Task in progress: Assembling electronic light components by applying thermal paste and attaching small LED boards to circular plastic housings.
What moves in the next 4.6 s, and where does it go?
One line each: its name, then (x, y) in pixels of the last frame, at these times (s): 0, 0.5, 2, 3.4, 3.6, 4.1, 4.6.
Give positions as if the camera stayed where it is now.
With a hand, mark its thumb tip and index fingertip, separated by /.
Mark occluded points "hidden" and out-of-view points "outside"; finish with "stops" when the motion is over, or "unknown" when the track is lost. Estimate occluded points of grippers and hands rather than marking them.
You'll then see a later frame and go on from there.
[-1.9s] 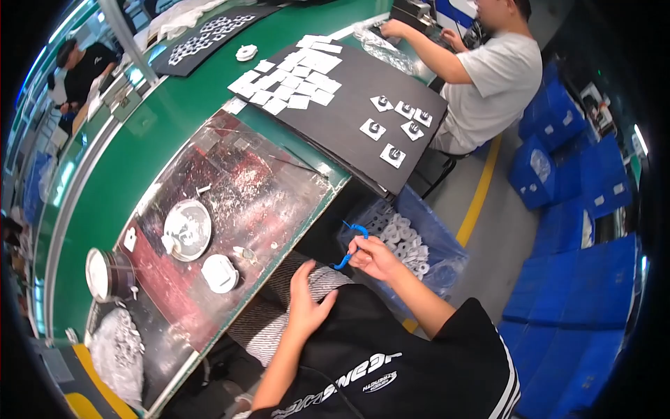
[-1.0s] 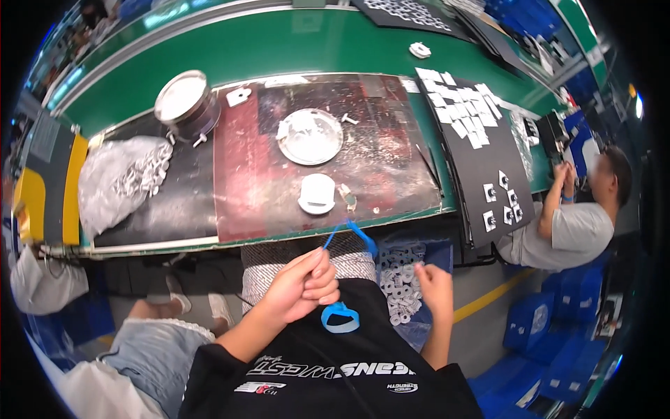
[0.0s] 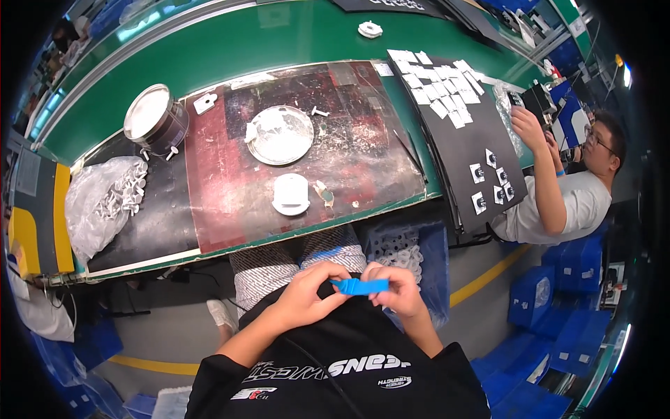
left hand: (348, 295)/(346, 277) (339, 277)/(336, 266) (331, 295)/(332, 276) (321, 276)/(321, 265) (323, 282)/(323, 269) (323, 279)/(323, 263) (323, 269)/(317, 257)
right hand: (375, 299)/(373, 294) (410, 284)/(381, 299) (332, 287)/(338, 283) (329, 288)/(337, 292) (336, 294)/(343, 298) (335, 281)/(342, 282) (336, 289)/(341, 286)

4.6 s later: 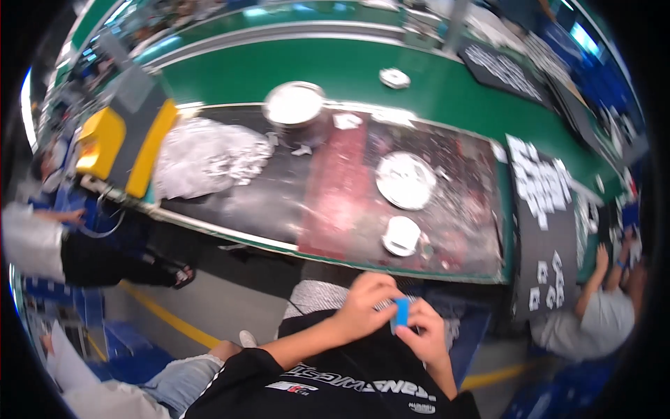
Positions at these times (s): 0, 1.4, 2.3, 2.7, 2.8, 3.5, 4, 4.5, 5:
left hand: (396, 308)/(397, 296) (421, 332)/(418, 329) (445, 336)/(444, 334) (468, 343)/(461, 340) (465, 350)/(457, 345) (442, 337)/(442, 334) (408, 316)/(405, 296) (425, 335)/(417, 328) (256, 83)/(249, 63)
right hand: (399, 329)/(403, 327) (420, 324)/(419, 310) (474, 301)/(493, 288) (511, 301)/(529, 295) (501, 291)/(515, 286) (455, 267)/(461, 264) (441, 264)/(444, 261) (462, 261)/(461, 261) (464, 257)/(462, 263)

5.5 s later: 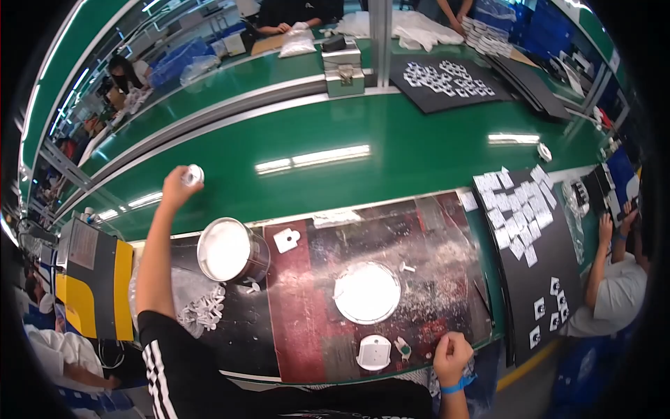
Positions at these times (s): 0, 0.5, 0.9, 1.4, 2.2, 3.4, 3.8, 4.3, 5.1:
white circular plastic housing: (193, 175) (399, 244) (446, 252) stops
small white plastic pin: (406, 268) (406, 268) (406, 268) (406, 268) (421, 325) (403, 322) (411, 334) (393, 326) (391, 328)
left hand: (201, 190)/(189, 172) (389, 259)/(402, 227) (440, 268)/(446, 233) (384, 360)/(364, 322) (383, 358)/(369, 323) (382, 364)/(383, 348) (381, 364)/(382, 349) (384, 368)/(385, 350) unknown
right hand: (444, 336)/(444, 340) (436, 328)/(438, 332) (431, 333)/(433, 335) (414, 288)/(415, 274) (423, 325)/(426, 320) (399, 327)/(408, 313) (405, 341)/(422, 317) (394, 330)/(399, 320) unknown

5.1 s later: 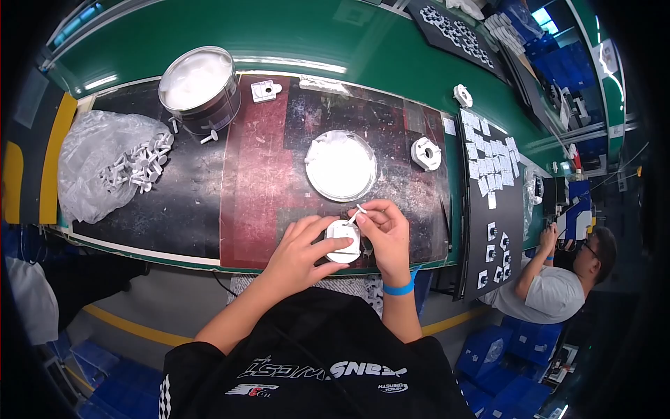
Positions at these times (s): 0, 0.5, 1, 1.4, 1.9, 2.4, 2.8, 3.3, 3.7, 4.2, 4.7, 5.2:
white circular plastic housing with LED board: (343, 242) (342, 242) (344, 242) (348, 241) (351, 244) (306, 165) (317, 42) (314, 46) (246, 36) stops
white circular plastic housing: (463, 95) (463, 95) (463, 95) (463, 95) (463, 95) (463, 95) (463, 95) (463, 95) (463, 95) (463, 95) (346, 52) (363, 224)

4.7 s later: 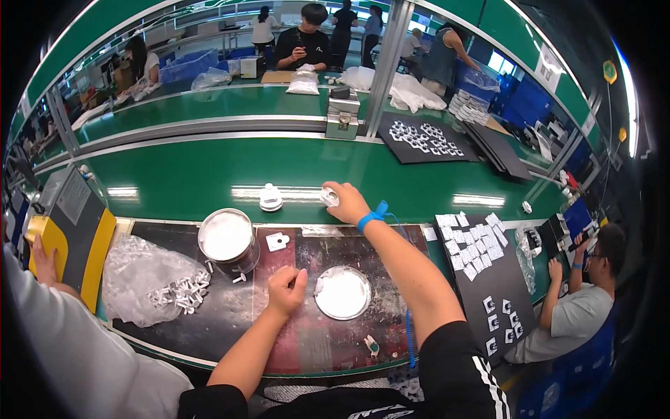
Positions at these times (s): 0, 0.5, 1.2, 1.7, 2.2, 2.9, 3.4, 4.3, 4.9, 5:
white circular plastic housing: (330, 196) (352, 328) (342, 346) (338, 344) (338, 341) stops
small square LED board with black lens: (492, 347) (492, 347) (492, 347) (492, 347) (492, 347) (490, 336) (484, 329) (388, 358) (360, 374) (365, 372)
left hand: (302, 271)/(296, 282) (353, 348)/(356, 304) (341, 360)/(336, 321) (336, 359)/(329, 323) (334, 358)/(328, 322) (338, 355)/(333, 321) (336, 357)/(330, 323) (316, 365)/(313, 362) (342, 374)/(355, 383) (348, 374)/(358, 384)
right hand: (327, 211)/(322, 187) (364, 333)/(351, 301) (375, 346)/(376, 344) (375, 344)/(376, 343) (381, 349)/(381, 346) (487, 335)/(494, 329) (482, 326)/(490, 322) (400, 362)/(403, 344) (354, 389)/(364, 362) (358, 387)/(370, 356)

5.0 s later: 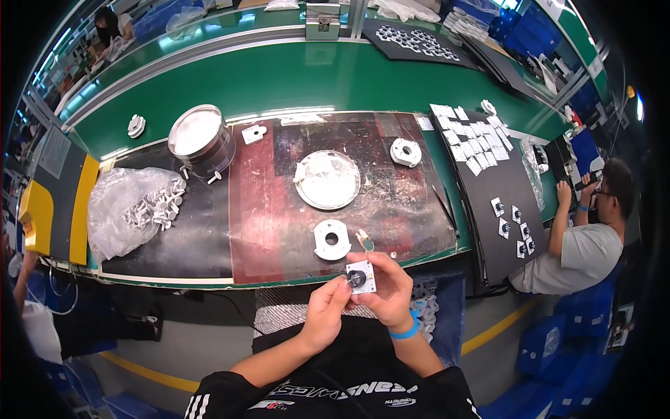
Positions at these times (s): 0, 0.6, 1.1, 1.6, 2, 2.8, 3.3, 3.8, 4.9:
small square LED board with black lens: (360, 278) (352, 236) (332, 236) stops
left hand: (341, 281)/(354, 295) (341, 262)/(329, 219) (339, 257)/(326, 217) (338, 258)/(326, 218) (338, 261)/(327, 220) (337, 260)/(326, 222) (337, 260)/(328, 223) (338, 263)/(327, 221) (342, 262)/(332, 236)
right hand: (353, 297)/(364, 254) (356, 252)/(352, 218) (341, 252)/(335, 232) (342, 250)/(337, 232) (343, 252)/(337, 236) (344, 256)/(335, 238) (350, 266)/(334, 246) (359, 256)/(346, 241) (361, 252)/(350, 241)

